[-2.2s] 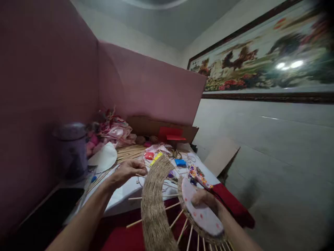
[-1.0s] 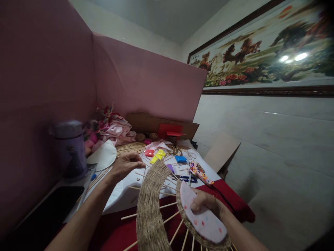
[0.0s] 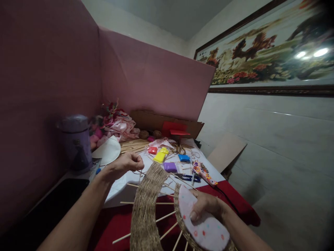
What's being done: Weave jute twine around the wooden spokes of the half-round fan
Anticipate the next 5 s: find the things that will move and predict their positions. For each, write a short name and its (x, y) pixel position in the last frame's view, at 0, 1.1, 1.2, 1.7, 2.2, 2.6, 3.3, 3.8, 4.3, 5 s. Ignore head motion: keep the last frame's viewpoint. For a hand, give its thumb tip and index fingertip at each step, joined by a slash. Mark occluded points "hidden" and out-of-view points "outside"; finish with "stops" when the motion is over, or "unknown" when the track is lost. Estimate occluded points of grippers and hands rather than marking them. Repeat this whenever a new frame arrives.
half-round woven fan with wooden spokes: (170, 218) (171, 213) (171, 213) (170, 217) (166, 225) (167, 226) (175, 216) (187, 200) (182, 188) (163, 155)
small bundle of jute twine: (141, 173) (146, 169) (146, 169) (148, 166) (153, 170) (153, 171) (145, 172) (148, 154) (150, 157) (159, 158)
left hand: (144, 168)/(139, 169) (150, 169)/(150, 172) (150, 169)/(151, 171) (152, 165)/(147, 167) (146, 165)/(143, 167) (148, 163)/(142, 166) (152, 163)/(151, 165) (149, 157)/(150, 157) (151, 155)/(148, 161) (163, 160)/(159, 165)
right hand: (193, 219)/(189, 211) (195, 221)/(187, 212) (196, 222)/(187, 213) (195, 222)/(187, 215) (194, 230)/(186, 221) (196, 231)/(188, 224) (195, 216)/(190, 208) (204, 187)/(199, 183) (193, 170)/(194, 170) (176, 139)/(175, 144)

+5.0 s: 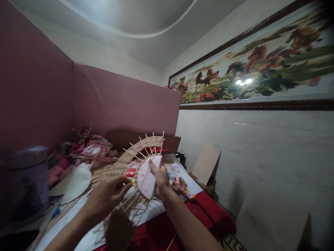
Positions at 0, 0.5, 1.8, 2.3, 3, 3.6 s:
half-round woven fan with wooden spokes: (137, 178) (135, 161) (148, 161) (152, 160) (159, 157) (162, 157)
small bundle of jute twine: (130, 183) (134, 188) hidden (89, 198) (116, 212) (108, 202)
left hand: (134, 184)/(132, 189) (139, 190)/(140, 186) unknown
right hand: (149, 159)/(150, 164) (145, 156)/(146, 158) (158, 159)/(156, 161) (163, 158)/(162, 159) (168, 157)/(167, 158) (170, 156)/(169, 158)

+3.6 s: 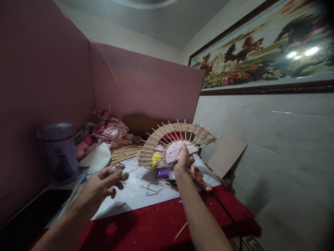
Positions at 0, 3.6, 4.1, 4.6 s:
half-round woven fan with wooden spokes: (176, 143) (204, 145) (201, 142) (192, 136)
small bundle of jute twine: (121, 178) hidden (112, 167) (112, 167)
right hand: (185, 143)/(184, 145) (209, 147)/(208, 150) (206, 146)/(205, 149) (197, 140)/(196, 142)

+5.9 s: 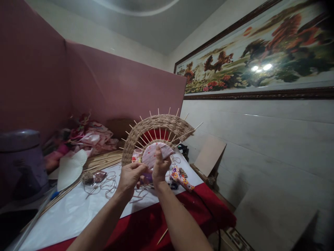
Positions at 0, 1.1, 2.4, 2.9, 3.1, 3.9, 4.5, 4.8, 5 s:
half-round woven fan with wooden spokes: (156, 141) (153, 144) (129, 164) stops
left hand: (148, 165)/(147, 169) (140, 161)/(142, 159) (136, 176)/(138, 176) (134, 175)/(137, 175) (136, 177)/(137, 177) (137, 179)/(137, 183) (138, 177)/(139, 177) stops
right hand: (158, 148)/(156, 150) (160, 147)/(158, 148) (143, 164)/(141, 167) (140, 179)/(140, 176) (142, 178)/(140, 176) (142, 180)/(136, 180) (144, 177)/(139, 178) stops

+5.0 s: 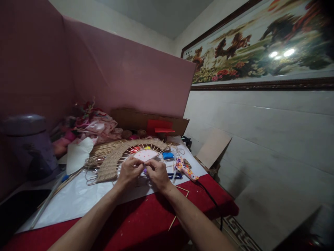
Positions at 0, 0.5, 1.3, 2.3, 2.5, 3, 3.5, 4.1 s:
left hand: (142, 164)/(145, 165) (145, 164)/(145, 168) (147, 164)/(151, 158) (153, 158)/(152, 161) (153, 159)/(154, 160) (153, 160)/(153, 161) (152, 160)/(153, 160) (157, 158)/(157, 159)
right hand: (148, 166)/(142, 167) (148, 167)/(143, 167) (150, 165)/(148, 166) (156, 158)/(153, 158) (155, 158)/(151, 157) (155, 158)/(152, 159) (155, 158)/(152, 161) (158, 157)/(156, 158)

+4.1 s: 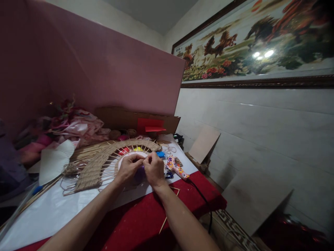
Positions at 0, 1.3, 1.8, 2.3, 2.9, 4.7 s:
half-round woven fan with wooden spokes: (120, 155) (120, 155) (120, 155) (124, 149) (129, 140) (167, 108)
left hand: (146, 160)/(147, 161) (136, 161)/(136, 163) (136, 164)/(136, 166) (133, 165)/(135, 168) (139, 171)/(144, 170) unknown
right hand: (148, 159)/(146, 159) outside (150, 168)/(148, 168) unknown

